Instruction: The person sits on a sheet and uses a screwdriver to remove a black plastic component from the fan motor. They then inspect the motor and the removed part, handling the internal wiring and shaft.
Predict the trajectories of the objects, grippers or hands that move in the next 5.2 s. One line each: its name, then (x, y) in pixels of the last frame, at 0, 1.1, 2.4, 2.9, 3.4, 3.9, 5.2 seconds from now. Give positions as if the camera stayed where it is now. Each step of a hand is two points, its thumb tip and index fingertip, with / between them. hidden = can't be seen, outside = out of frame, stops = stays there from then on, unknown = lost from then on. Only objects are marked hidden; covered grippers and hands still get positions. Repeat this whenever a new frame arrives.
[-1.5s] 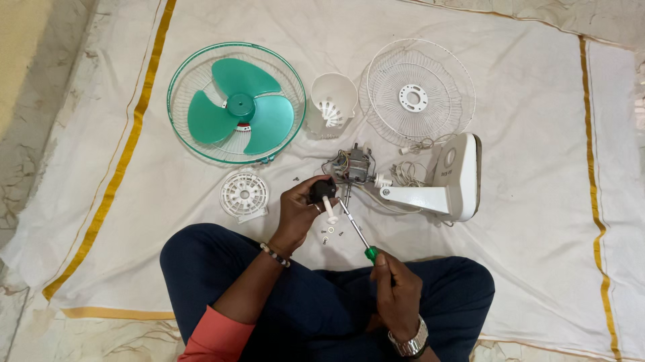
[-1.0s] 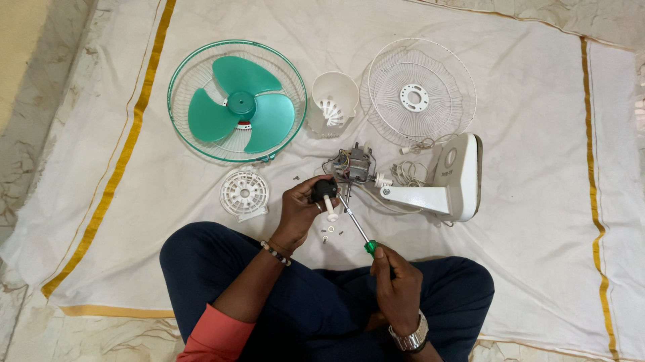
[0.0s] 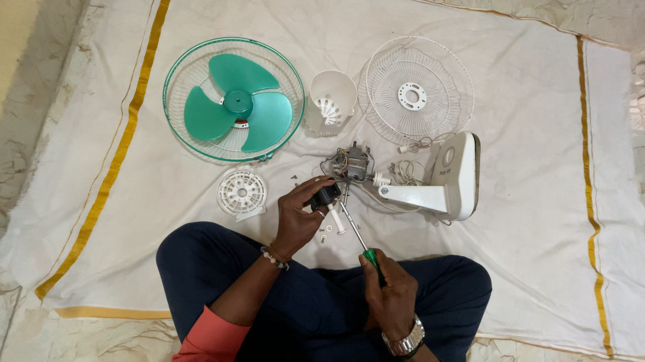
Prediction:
black plastic gearbox with white knob: (324, 196) (323, 192) (348, 220) (354, 210) (352, 206) (352, 211) (332, 196)
green-handled screwdriver: (367, 250) (359, 247) (381, 220) (385, 218) (385, 215) (379, 218) (363, 220)
left hand: (332, 205)/(333, 180) (332, 201)/(331, 175) (359, 232)/(363, 198) (356, 219)/(357, 193) (351, 216)/(356, 195) (352, 222)/(356, 197) (331, 185)/(337, 181)
right hand: (365, 259)/(370, 250) (358, 255)/(350, 259) (367, 225)/(359, 219) (365, 225)/(362, 222) (370, 215)/(360, 215) (362, 217)/(354, 216) (353, 218)/(362, 217)

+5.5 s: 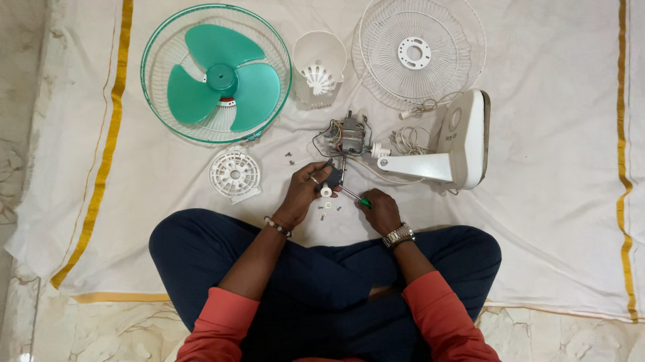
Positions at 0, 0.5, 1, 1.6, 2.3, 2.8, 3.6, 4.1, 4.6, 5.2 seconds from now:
black plastic gearbox with white knob: (332, 178) (331, 182) (329, 185) (326, 186) (336, 183) (345, 186) stops
green-handled screwdriver: (360, 199) (360, 201) (358, 204) (359, 203) (381, 189) (385, 185) (382, 186) stops
left hand: (329, 167)/(336, 164) (331, 170)/(336, 167) (331, 170)/(336, 169) (329, 171)/(334, 169) (336, 177)/(338, 172) (348, 185)/(349, 178) (353, 192)/(352, 178) (355, 195)/(351, 177) stops
right hand: (349, 199)/(355, 194) (349, 199)/(355, 197) (351, 204)/(354, 195) (352, 201)/(353, 198) (362, 189)/(364, 187) (363, 186)/(364, 184) (358, 189)/(363, 185) (358, 188)/(364, 185) (359, 188)/(361, 186) (359, 191)/(359, 187)

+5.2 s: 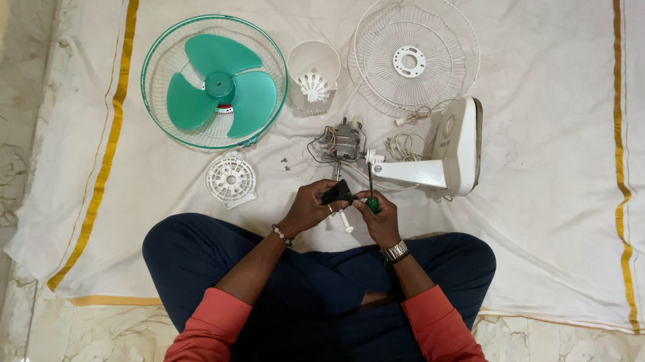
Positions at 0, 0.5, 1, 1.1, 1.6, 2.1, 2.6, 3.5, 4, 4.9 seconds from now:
green-handled screwdriver: (371, 195) (370, 196) (367, 195) (366, 195) (365, 195) (368, 198) (360, 206) (357, 207) (358, 206) (367, 197)
left hand: (348, 204)/(347, 186) (347, 206)/(347, 186) (349, 209)/(347, 189) (349, 208)/(347, 187) (349, 206)/(348, 193) (346, 199)/(346, 193) (345, 203)/(342, 197) (346, 206)/(340, 197) (347, 206)/(342, 197) (345, 197)/(344, 183)

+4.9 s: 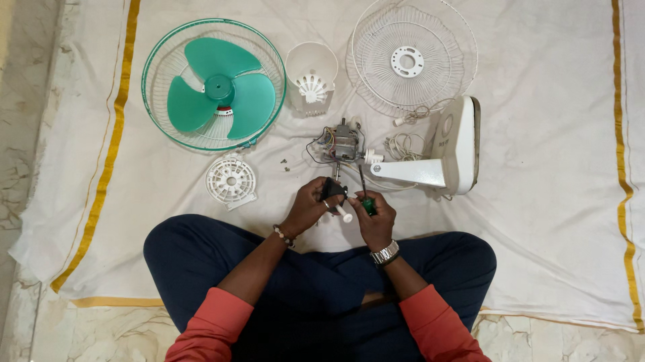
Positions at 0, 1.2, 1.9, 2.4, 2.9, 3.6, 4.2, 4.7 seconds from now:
black plastic gearbox with white knob: (334, 190) (309, 191) (316, 180) (310, 173) (311, 183) (316, 200) (306, 198) (301, 181)
green-handled screwdriver: (366, 196) (361, 209) (403, 237) (430, 226) (427, 235) (433, 256) (416, 244) (404, 216)
left hand: (344, 197)/(343, 183) (320, 178)/(323, 178) (300, 164)/(322, 155) (314, 167)/(323, 153) (323, 182)/(330, 160) (328, 205)/(334, 178) (320, 201)/(325, 178) (311, 181)/(315, 163)
right hand: (349, 193)/(357, 188) (346, 209)/(349, 195) (415, 257)/(423, 236) (447, 246)/(462, 231) (448, 254)/(457, 241) (455, 275)/(465, 262) (439, 261)/(444, 248) (425, 230)/(430, 214)

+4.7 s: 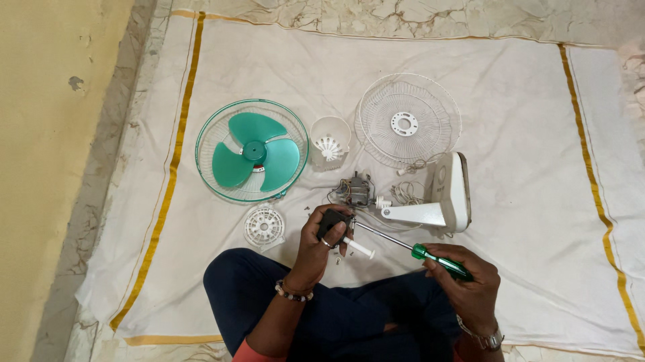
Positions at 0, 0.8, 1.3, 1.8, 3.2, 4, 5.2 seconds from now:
black plastic gearbox with white knob: (334, 225) (333, 204) (333, 212) (328, 217) (323, 208) (316, 207) (323, 205)
green-handled screwdriver: (413, 249) (404, 219) (406, 232) (400, 243) (370, 246) (361, 244) (369, 240)
left hand: (342, 224)/(343, 211) (341, 201)/(343, 193) (343, 210)/(345, 201) (338, 215)/(341, 208) (334, 205)/(338, 202) (324, 203)/(329, 201) (333, 198)/(337, 197)
right hand: (430, 259)/(432, 247) (424, 232)/(434, 223) (429, 241)/(434, 236) (417, 258)/(424, 247) (371, 258)/(379, 250) (359, 258)/(372, 242) (365, 249)/(375, 236)

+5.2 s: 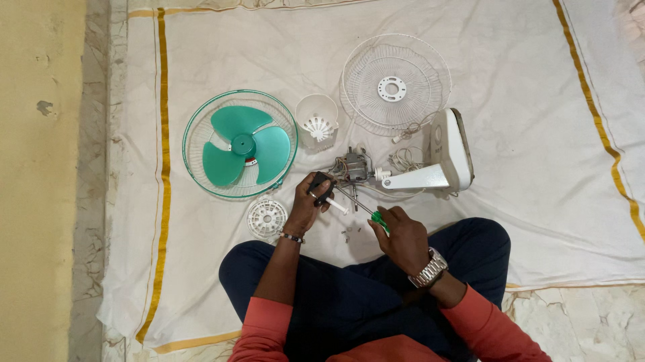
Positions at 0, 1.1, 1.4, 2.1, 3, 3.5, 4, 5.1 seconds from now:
green-handled screwdriver: (373, 214) (356, 209) (360, 211) (365, 209) (364, 207) (371, 207) (370, 208) (373, 212)
left hand: (329, 179)/(334, 177) (314, 172)/(322, 178) (318, 174)/(326, 180) (322, 176)/(329, 183) (319, 172)/(330, 181) (324, 177)/(331, 185) (324, 176)/(332, 184) (328, 180)/(334, 188)
right hand: (371, 223)/(378, 209) (368, 219)/(356, 203) (373, 227)/(358, 206) (366, 214)/(364, 210) (369, 219)/(372, 203) (372, 207)/(380, 219) (371, 214)/(380, 202) (374, 215)/(378, 221)

